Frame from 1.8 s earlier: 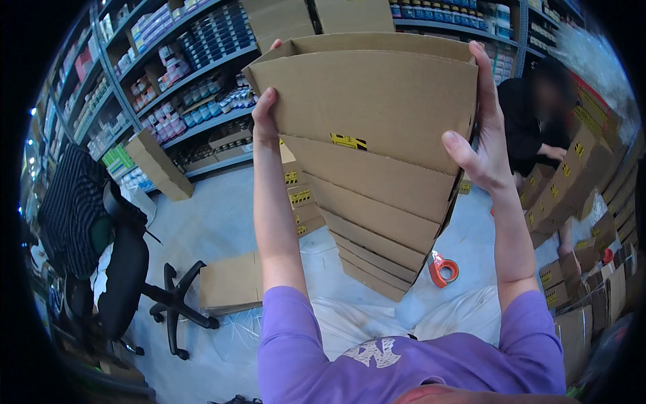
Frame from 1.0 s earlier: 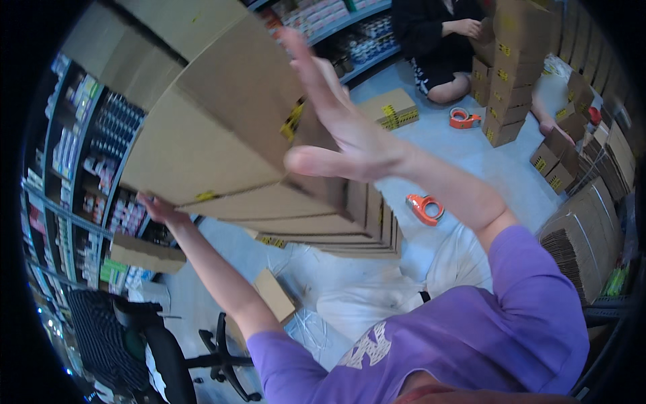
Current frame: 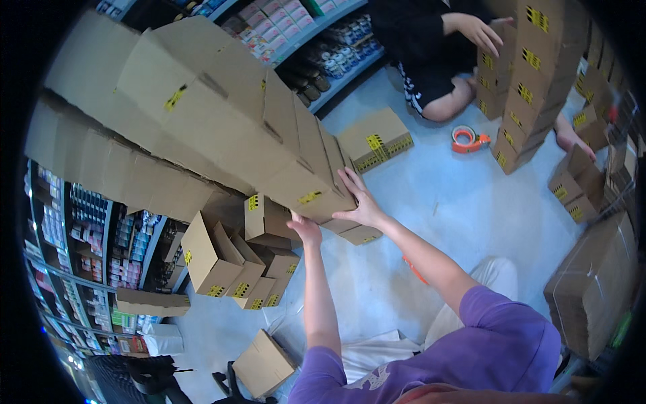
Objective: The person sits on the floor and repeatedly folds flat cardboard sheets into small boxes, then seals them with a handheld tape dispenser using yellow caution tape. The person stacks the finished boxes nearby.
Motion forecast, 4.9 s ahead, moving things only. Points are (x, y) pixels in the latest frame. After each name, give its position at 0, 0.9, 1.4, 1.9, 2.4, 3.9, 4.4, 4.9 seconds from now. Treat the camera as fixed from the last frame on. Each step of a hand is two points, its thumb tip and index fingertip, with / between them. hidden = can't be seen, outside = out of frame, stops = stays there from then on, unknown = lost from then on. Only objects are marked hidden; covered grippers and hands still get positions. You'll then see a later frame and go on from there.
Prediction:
tall stack of nested cardboard boxes: (268, 141) (268, 220) stops
open cardboard box with yellow tape: (376, 139) (376, 133) (398, 145) (403, 184) (380, 204) (365, 359) hidden hidden
open cardboard box with yellow tape: (300, 190) (300, 190) (300, 190) (304, 181) (253, 202) (346, 316) (365, 318) (377, 325)
left hand: (296, 218)/(291, 194) (324, 196)/(266, 211) (291, 195)/(273, 170) (304, 187)/(280, 163) (253, 206)/(216, 187) (334, 312)/(332, 303) (338, 315)/(338, 304) (341, 326)/(349, 314)
right hand: (338, 217)/(343, 169) (388, 127)/(395, 105) (417, 139)/(419, 133) (426, 186)/(424, 179) (387, 205)/(385, 195) (379, 354)/(371, 349) (393, 352)/(389, 344) (414, 355)/(399, 349)

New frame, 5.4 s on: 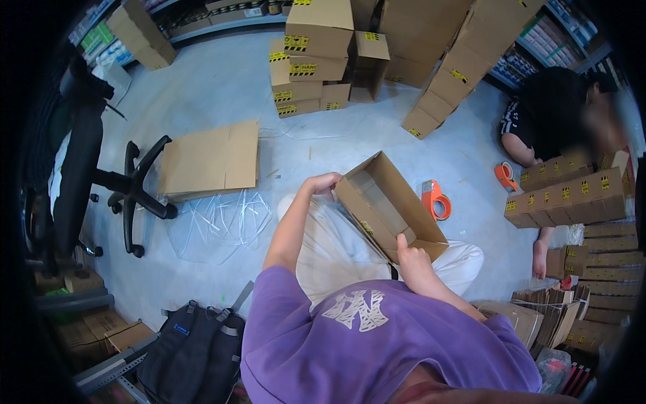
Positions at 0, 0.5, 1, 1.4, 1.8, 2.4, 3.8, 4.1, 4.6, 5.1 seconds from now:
open cardboard box with yellow tape: (391, 209) (396, 209) (396, 207) (398, 210) (379, 192) (378, 187) (365, 215) (356, 209) (357, 202) (357, 202)
open cardboard box with yellow tape: (369, 66) (369, 66) (369, 66) (369, 66) (369, 66) (410, 78) (403, 177) (390, 172) (392, 167) (386, 168)
left hand: (343, 185)/(350, 186) (364, 160)/(368, 152) (370, 164)/(378, 153) (368, 167)/(380, 158) (334, 167)/(343, 151) (362, 120)/(348, 93) (370, 219)/(367, 213) (366, 215)/(363, 207) (338, 117)/(343, 105) (334, 124)/(337, 115)
right hand: (403, 259)/(401, 244) (392, 257)/(394, 239) (433, 232)/(433, 220) (431, 236)/(430, 223) (409, 138)/(410, 134) (437, 63)/(439, 67) (425, 202)/(472, 172) (394, 216)/(444, 199) (392, 219)/(439, 201) (388, 224)/(427, 207)

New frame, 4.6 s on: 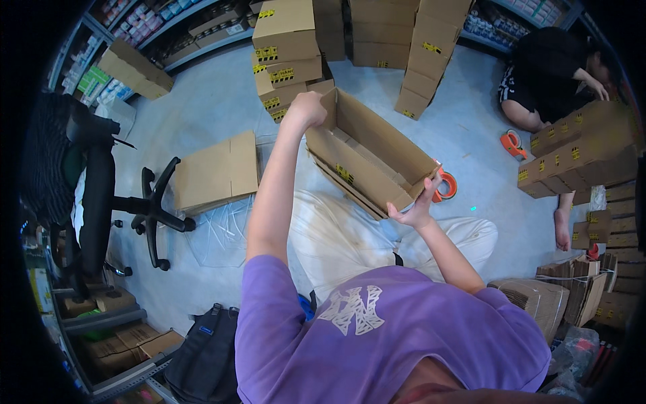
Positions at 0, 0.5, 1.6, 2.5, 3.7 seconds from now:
open cardboard box with yellow tape: (371, 151) (367, 154) (360, 155) (366, 189) (341, 160)
open cardboard box with yellow tape: (285, 32) (285, 32) outside (382, 121) (366, 122)
left hand: (318, 113)/(324, 101) (317, 120)/(320, 111) (313, 50)/(319, 51) (376, 199)/(372, 188) (323, 78)/(310, 67)
right hand: (387, 203)/(425, 178) (385, 208)/(415, 186) (323, 25)/(381, 7) (431, 142)/(484, 87) (381, 186)/(417, 153)

